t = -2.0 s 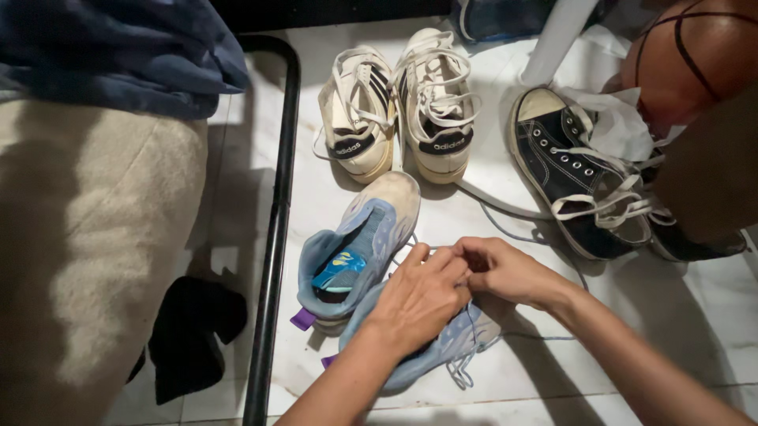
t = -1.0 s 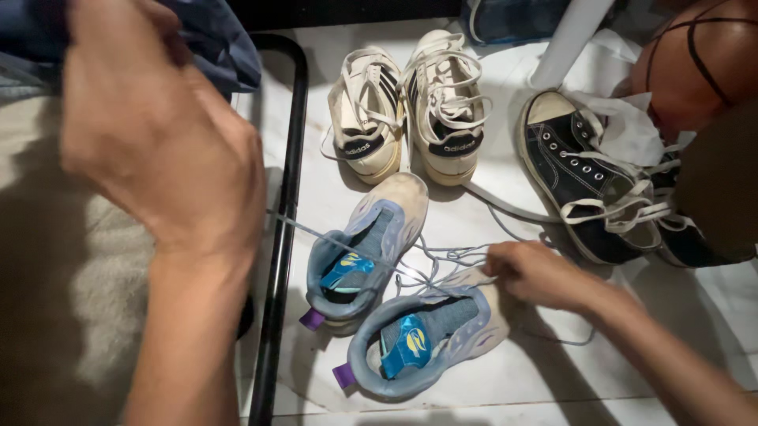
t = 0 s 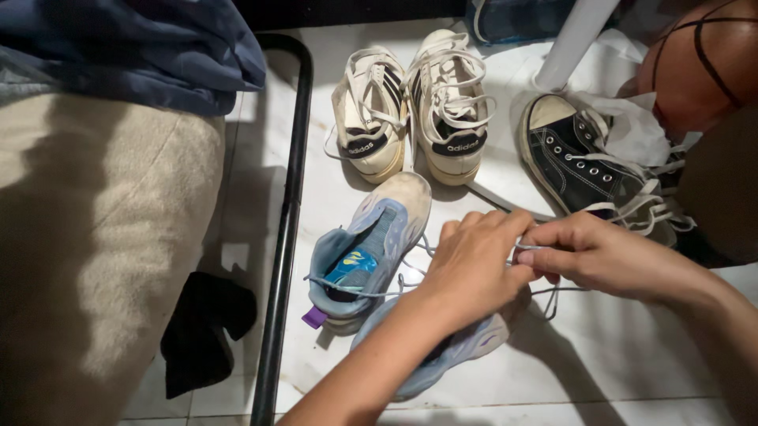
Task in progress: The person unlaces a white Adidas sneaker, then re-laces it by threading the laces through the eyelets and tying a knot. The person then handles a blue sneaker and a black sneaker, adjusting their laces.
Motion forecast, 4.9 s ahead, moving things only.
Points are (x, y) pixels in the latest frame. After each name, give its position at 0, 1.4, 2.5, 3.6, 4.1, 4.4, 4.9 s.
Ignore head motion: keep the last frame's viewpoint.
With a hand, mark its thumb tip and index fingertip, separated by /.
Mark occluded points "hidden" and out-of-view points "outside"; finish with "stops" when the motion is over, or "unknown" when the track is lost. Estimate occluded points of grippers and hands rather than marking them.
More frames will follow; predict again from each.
light blue sneaker with purple heel tab: (438, 337) (438, 337) (441, 330) (439, 324) (427, 320) (429, 326) (437, 332)
gray-blue shoelace: (531, 251) (531, 275) (491, 307) (490, 314) (525, 297) (547, 268) (541, 266)
left hand: (535, 272)/(530, 232) (537, 322)/(523, 284) (477, 300)/(464, 302) (464, 308)/(461, 309) (435, 308)/(434, 304) (381, 286)/(382, 285) (424, 325)/(422, 309)
right hand: (523, 259)/(524, 276) (552, 238)/(547, 265) (501, 315)/(502, 319) (484, 328)/(483, 320) (568, 288)/(556, 274) (612, 235)/(604, 219) (592, 238)/(572, 217)

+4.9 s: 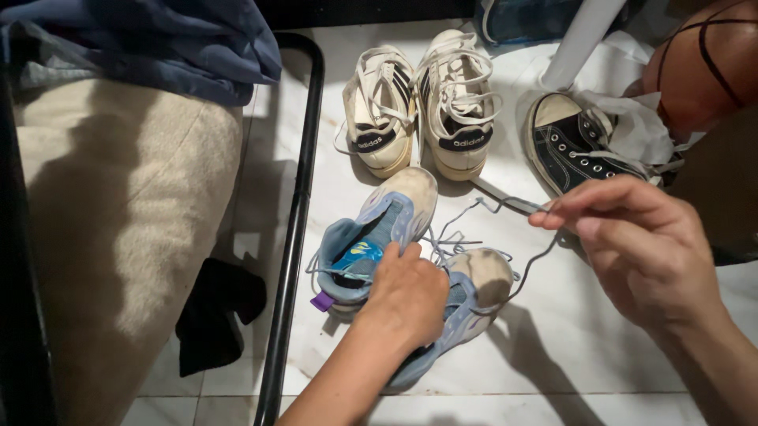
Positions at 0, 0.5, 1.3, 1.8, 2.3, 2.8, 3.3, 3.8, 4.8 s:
gray-blue shoelace: (540, 256) (463, 281) (452, 250) (440, 201) (436, 221) (435, 227) (445, 215) (438, 225) (456, 157)
left hand: (428, 313)/(426, 299) (447, 265)/(440, 272) (429, 135)/(390, 189) (370, 30)/(401, 23) (432, 154)/(434, 157) (458, 173)/(458, 156) (461, 150)/(467, 146) (475, 152)/(477, 171) (465, 13)/(479, 45)
right hand: (589, 230)/(571, 210) (480, 285)/(464, 262) (481, 170)/(468, 227) (459, 98)/(437, 169) (458, 156)/(454, 213) (453, 133)/(447, 182) (458, 110)/(434, 149) (451, 111)/(417, 140) (447, 283)/(431, 226)

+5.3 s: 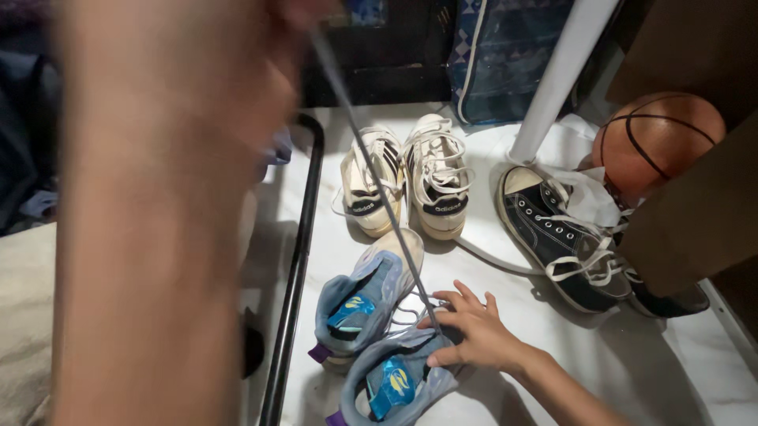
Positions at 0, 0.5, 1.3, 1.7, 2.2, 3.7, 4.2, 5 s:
gray-blue shoelace: hidden hidden (447, 163) (459, 166) (422, 282) (425, 227) (453, 300) (451, 315)
right hand: (434, 370)/(421, 330) (445, 360)/(434, 308) (407, 290)/(391, 252) (425, 353)/(422, 346) (452, 326)/(432, 281) (542, 149)/(521, 152) (491, 228)/(477, 249) (468, 336)/(465, 342)

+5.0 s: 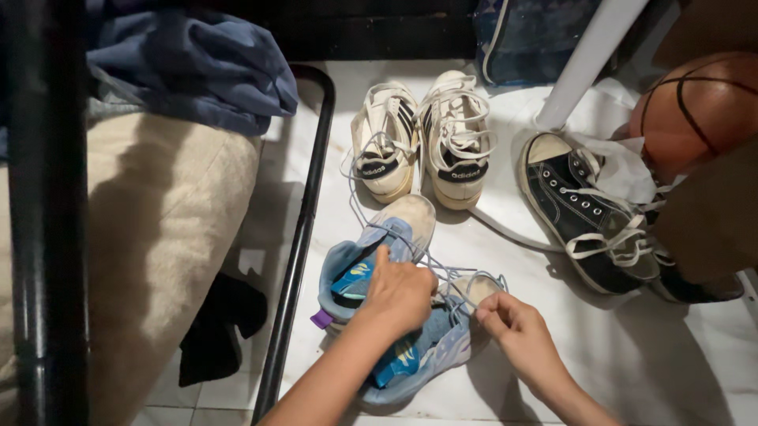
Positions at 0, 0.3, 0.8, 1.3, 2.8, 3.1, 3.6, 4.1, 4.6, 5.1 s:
light blue sneaker with purple heel tab: (424, 341) (424, 340) (424, 341) (421, 342) (453, 333) (453, 331) (451, 333) (452, 334) (450, 329) (442, 333)
gray-blue shoelace: (459, 290) (455, 301) (451, 299) (441, 292) (416, 262) (442, 275) (467, 287) (440, 270) (439, 265) (438, 259)
left hand: (417, 295)/(424, 299) (423, 296)/(426, 296) (422, 296)/(426, 296) (431, 303)/(430, 295) (318, 100)/(302, 69) (410, 229)/(420, 202) (459, 290)/(461, 281) (417, 234)/(409, 232) (396, 228)/(394, 227) (395, 219)/(399, 215)
right hand: (477, 313)/(474, 318) (463, 323)/(460, 321) (445, 324)/(449, 325) (439, 308)/(442, 313) (464, 313)/(482, 290) (486, 305)/(509, 280) (469, 319)/(500, 280) (464, 321)/(498, 280) (465, 318)/(492, 280) (452, 265)/(454, 267)

